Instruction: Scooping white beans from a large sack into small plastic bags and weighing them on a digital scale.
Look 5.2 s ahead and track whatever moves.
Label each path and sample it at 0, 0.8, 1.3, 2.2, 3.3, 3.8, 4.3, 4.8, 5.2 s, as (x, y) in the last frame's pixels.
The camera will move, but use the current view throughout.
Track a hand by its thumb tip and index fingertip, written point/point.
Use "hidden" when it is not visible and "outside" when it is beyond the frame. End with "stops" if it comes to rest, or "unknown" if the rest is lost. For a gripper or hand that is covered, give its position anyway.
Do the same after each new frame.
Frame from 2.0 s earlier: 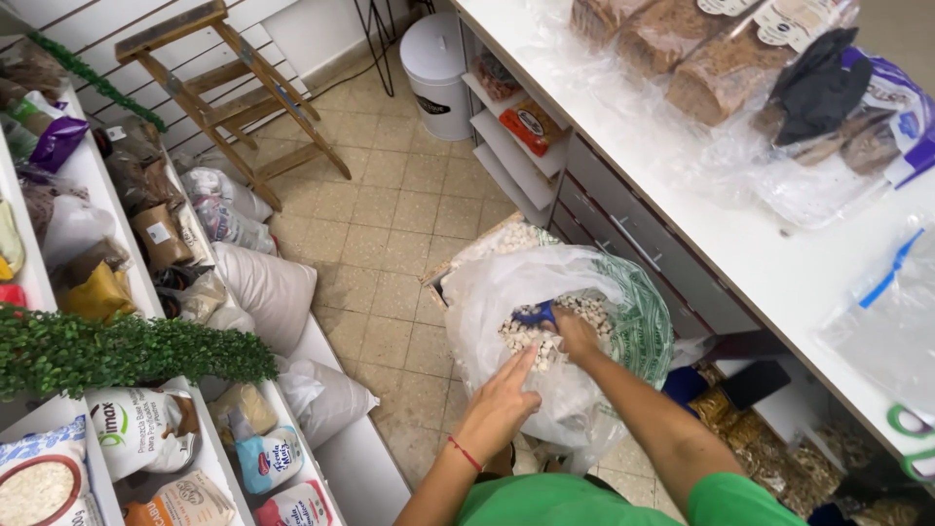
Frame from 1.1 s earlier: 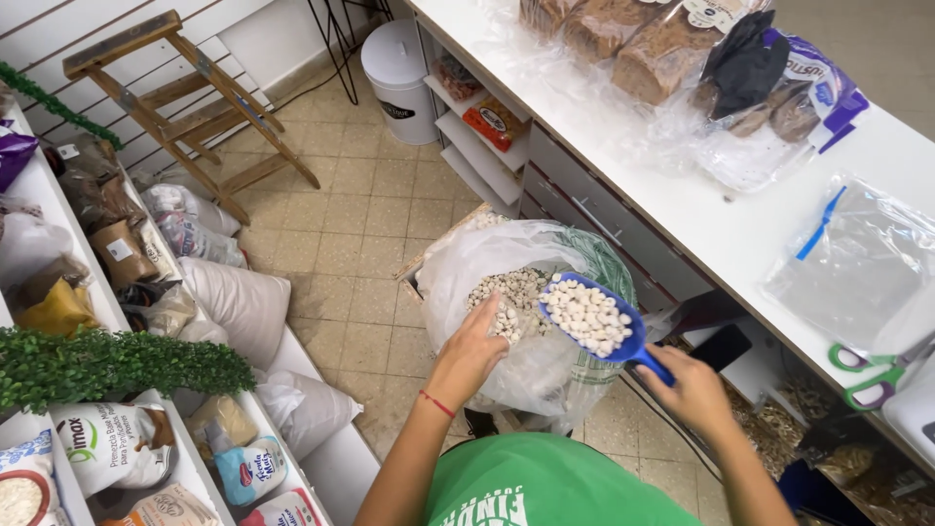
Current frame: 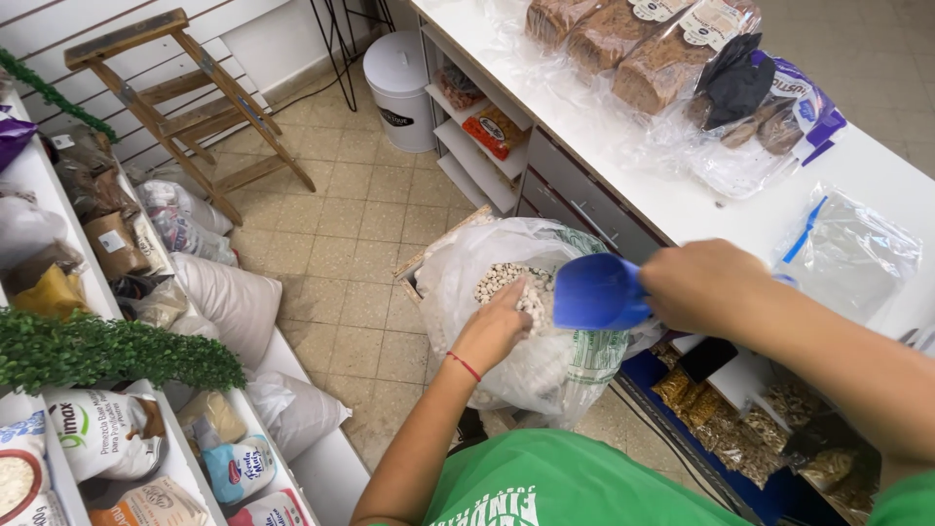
blue plastic scoop: (605, 294) (523, 299) stops
small clear bag of white beans: (530, 305) (607, 267) (783, 364) outside outside outside outside outside outside
left hand: (524, 336)/(521, 338) (601, 266)/(603, 266) outside outside unknown
right hand: (653, 297)/(672, 304) (600, 342)/(570, 301) (756, 419)/(757, 368) outside outside outside outside outside outside

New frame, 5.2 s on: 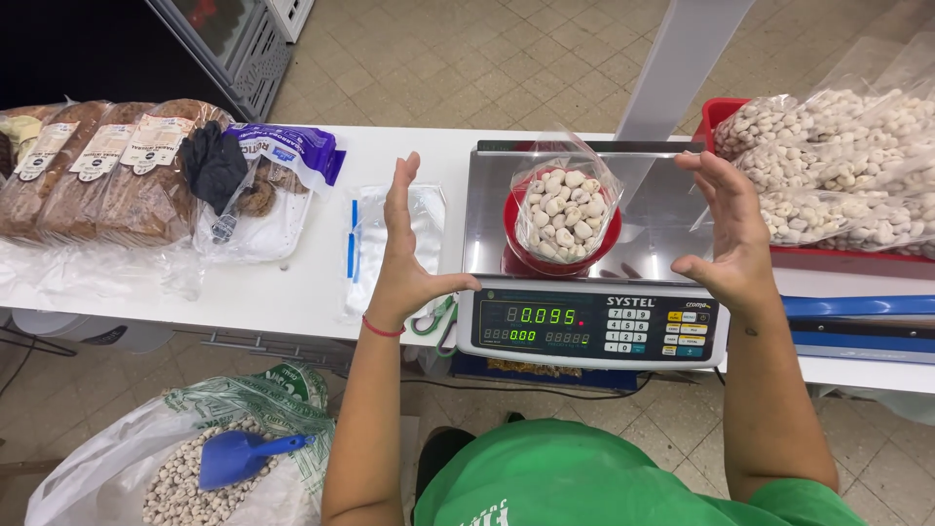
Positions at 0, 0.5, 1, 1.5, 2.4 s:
blue plastic scoop: (240, 457) (240, 457) (234, 460) (242, 440) (263, 450)
left hand: (487, 286)/(404, 163) (464, 369)/(421, 295) outside outside outside
right hand: (677, 269)/(704, 159) (557, 409)/(538, 372) (283, 472)/(262, 462) (246, 454)/(243, 452) (287, 493)/(272, 467)

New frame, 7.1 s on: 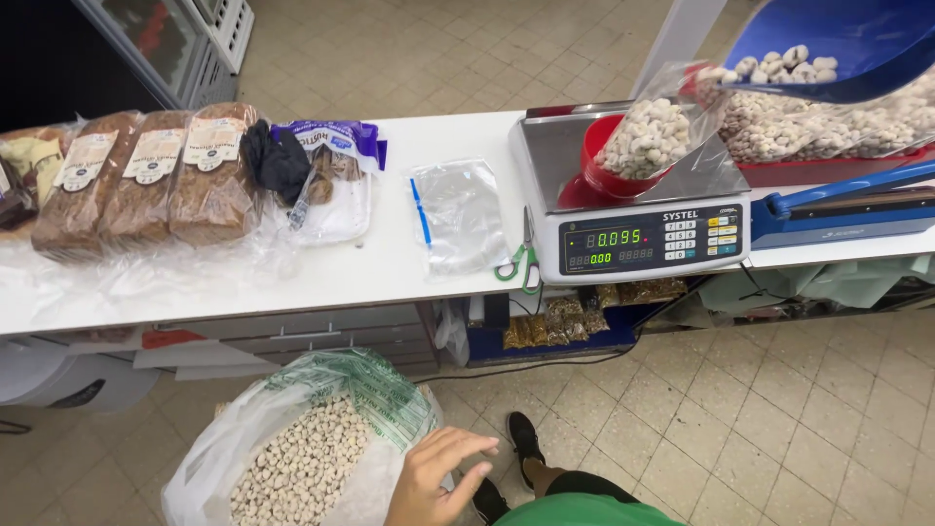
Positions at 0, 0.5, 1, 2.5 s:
left hand: (492, 465)/(497, 443) (497, 470)/(501, 448) (498, 496)/(505, 474) (560, 419)/(558, 404)

